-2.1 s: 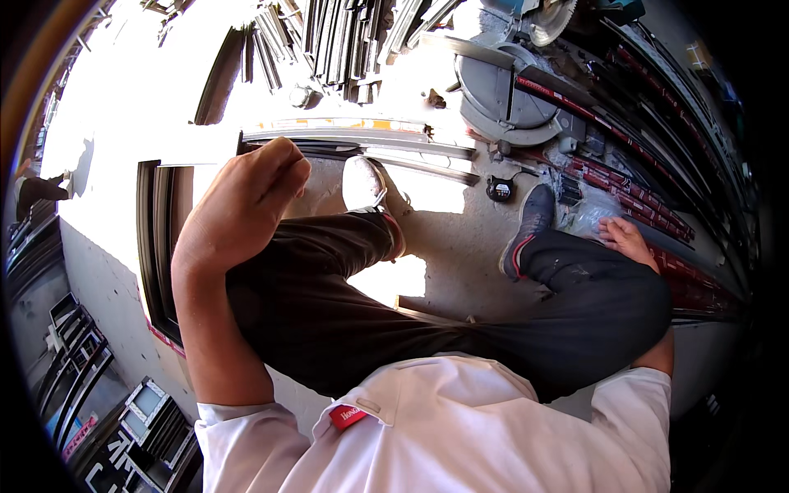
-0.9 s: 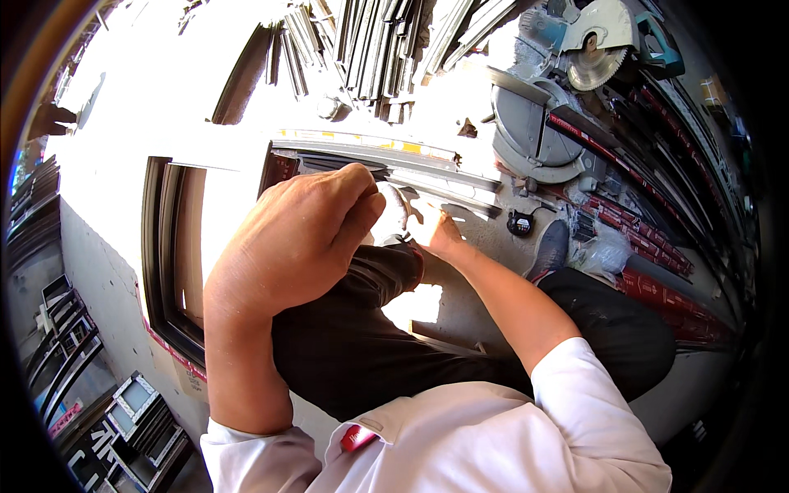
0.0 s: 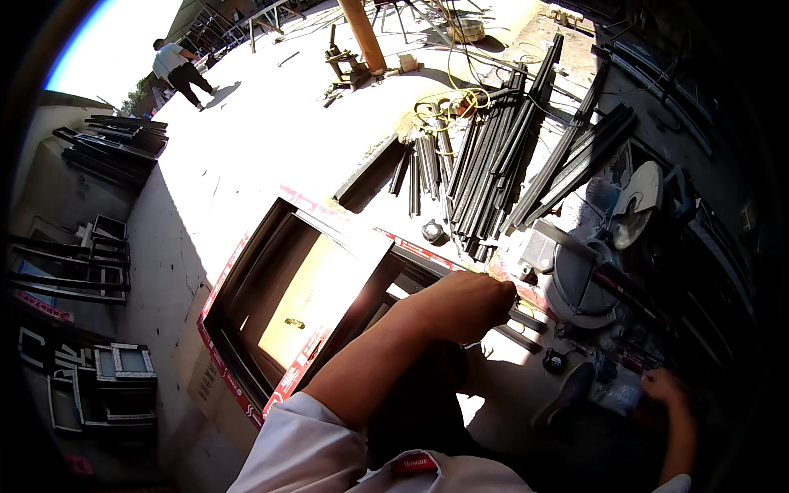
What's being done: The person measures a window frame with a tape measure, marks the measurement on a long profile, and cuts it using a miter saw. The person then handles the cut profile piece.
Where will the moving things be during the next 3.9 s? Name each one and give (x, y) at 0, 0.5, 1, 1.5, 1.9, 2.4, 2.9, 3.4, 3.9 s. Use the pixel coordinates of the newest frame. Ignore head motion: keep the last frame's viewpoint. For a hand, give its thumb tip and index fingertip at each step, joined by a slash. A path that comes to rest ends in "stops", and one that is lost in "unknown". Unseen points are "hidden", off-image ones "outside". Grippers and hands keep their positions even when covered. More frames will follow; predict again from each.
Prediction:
left hand: (503, 315)/(492, 306) (527, 297)/(517, 289) (498, 270)/(480, 272) (463, 345)/(462, 355) (458, 355)/(457, 365) (460, 360)/(459, 369) (441, 361)/(440, 370) (390, 301)/(392, 310) (469, 265)/(457, 276)
right hand: (644, 380)/(645, 383) (646, 368)/(648, 371) (647, 335)/(642, 334) (619, 377)/(603, 377) (617, 373)/(600, 379) (629, 374)/(617, 379) (624, 409)/(615, 412) (619, 410)/(611, 414) (652, 336)/(648, 340)

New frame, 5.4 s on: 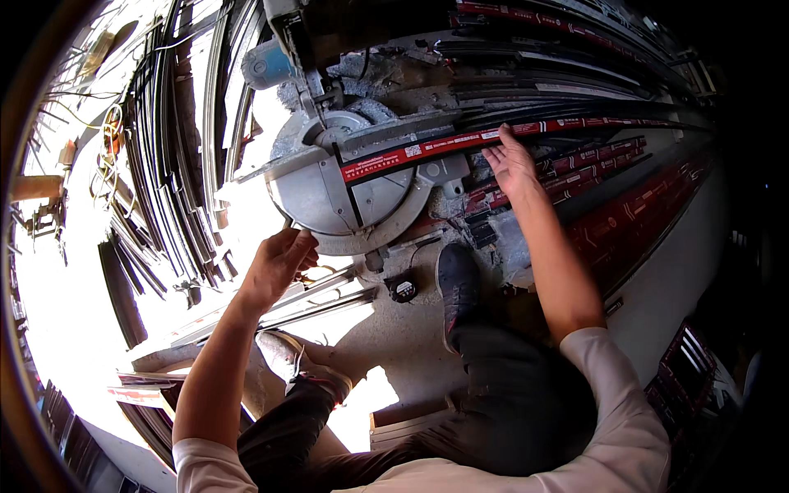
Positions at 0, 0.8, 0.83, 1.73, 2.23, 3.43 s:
long black profile with red film: (505, 132) (472, 156) (472, 156) (471, 154) (430, 158) (408, 160)
left hand: (308, 231)/(315, 249) (332, 199)/(365, 184) (332, 199)/(365, 186) (343, 182)/(359, 189) (245, 223)/(255, 222) (174, 270)/(180, 263)
right hand: (500, 123)/(497, 127) (515, 138)/(510, 138) (515, 138)/(510, 138) (503, 137)/(498, 137) (434, 159)/(425, 165) (411, 305)/(397, 275)

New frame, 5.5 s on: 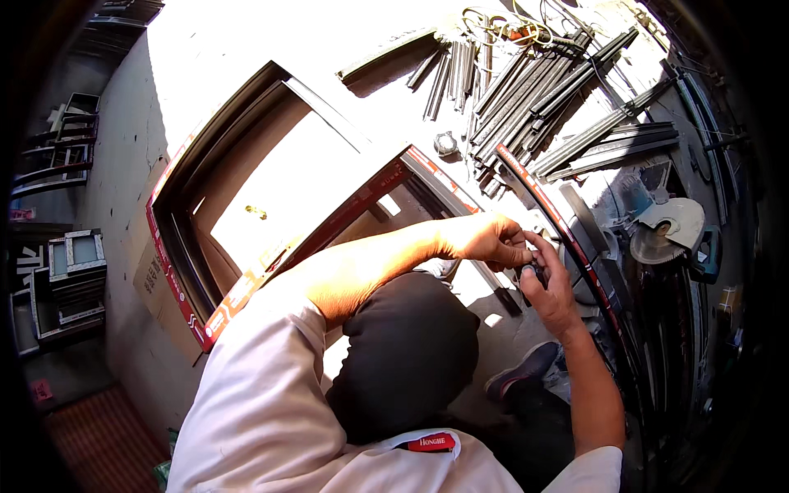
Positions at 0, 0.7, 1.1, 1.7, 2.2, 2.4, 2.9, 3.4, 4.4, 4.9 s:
black tape measure with green blade: (533, 271) (511, 308) (538, 367) (498, 304) (475, 263) (466, 252) (462, 243) (461, 235) (458, 228) (456, 227)
left hand: (531, 258)/(515, 263) (489, 220)/(473, 216) (343, 116)/(345, 120) (345, 125)/(353, 138) (351, 117)/(362, 125) (348, 118)/(361, 123) (347, 118)/(359, 124) (356, 122)/(363, 130) stops
right hand: (526, 272)/(527, 235) (510, 307)/(511, 287) (541, 356)/(542, 346) (495, 287)/(499, 295) (465, 243)/(471, 255) (457, 232)/(464, 247) (453, 225)/(462, 237) (456, 221)/(465, 235) stops

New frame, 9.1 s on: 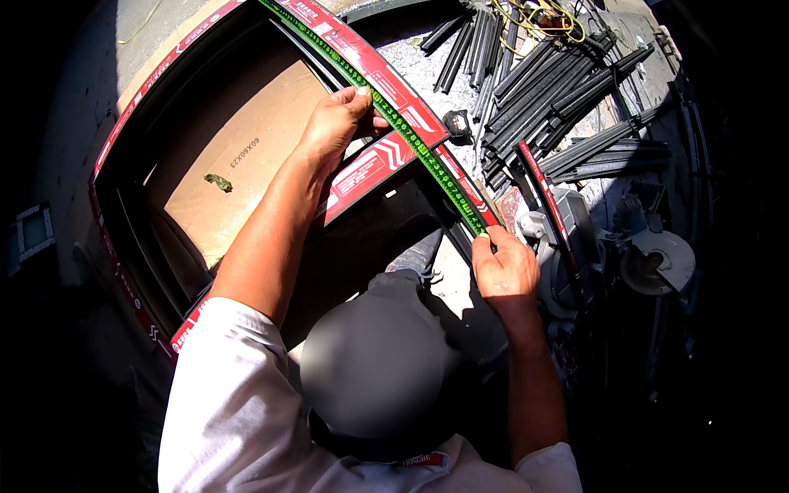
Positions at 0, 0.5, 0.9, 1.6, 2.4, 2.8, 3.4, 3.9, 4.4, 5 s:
black tape measure with green blade: (496, 253) (495, 252) (491, 249) (508, 284) (572, 374) (600, 395) (593, 396) (520, 357) (495, 292) (489, 274)
left hand: (372, 89)/(384, 100) (371, 89)/(383, 100) (367, 89)/(381, 101) (401, 94)/(402, 116) (614, 193)/(598, 200) (667, 262)/(649, 254) (642, 275)/(626, 269) (480, 161)/(477, 174) (366, 120)/(364, 125) (378, 141)/(369, 141)
right hand: (486, 235)/(489, 241) (485, 235)/(488, 241) (484, 236)/(488, 247) (496, 266)/(498, 269) (554, 377)/(566, 338) (584, 389)/(599, 365) (579, 375)/(579, 362) (504, 320)/(496, 322) (474, 264)/(480, 272) (474, 236)/(479, 251)

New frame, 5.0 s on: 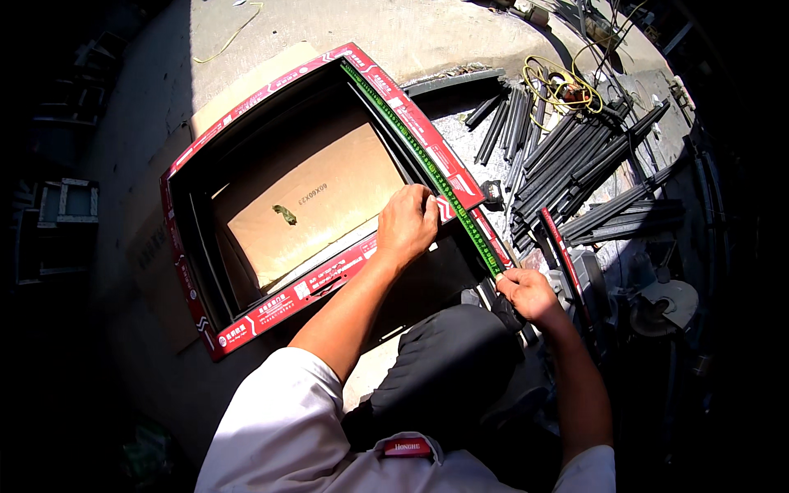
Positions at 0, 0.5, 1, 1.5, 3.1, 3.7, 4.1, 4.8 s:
black tape measure with green blade: (510, 313) (509, 311) (511, 310) (509, 310) (509, 310) (567, 363) (591, 406) (598, 397)
long black profile with red film: (586, 308) (586, 308) (586, 308) (586, 308) (586, 308) (586, 308) (586, 308) (580, 337)
left hand: (432, 199)/(425, 199) (432, 201)/(426, 201) (429, 200)/(424, 200) (429, 200)/(423, 200) (426, 198)/(421, 200) (451, 199)/(446, 195) (567, 245)/(577, 235) (569, 303)/(581, 291)
right hand: (500, 281)/(503, 294) (499, 279)/(502, 293) (504, 274)/(509, 289) (505, 274)/(508, 286) (503, 275)/(506, 283) (560, 332)/(552, 344) (590, 382)/(584, 392) (597, 388)/(596, 397)

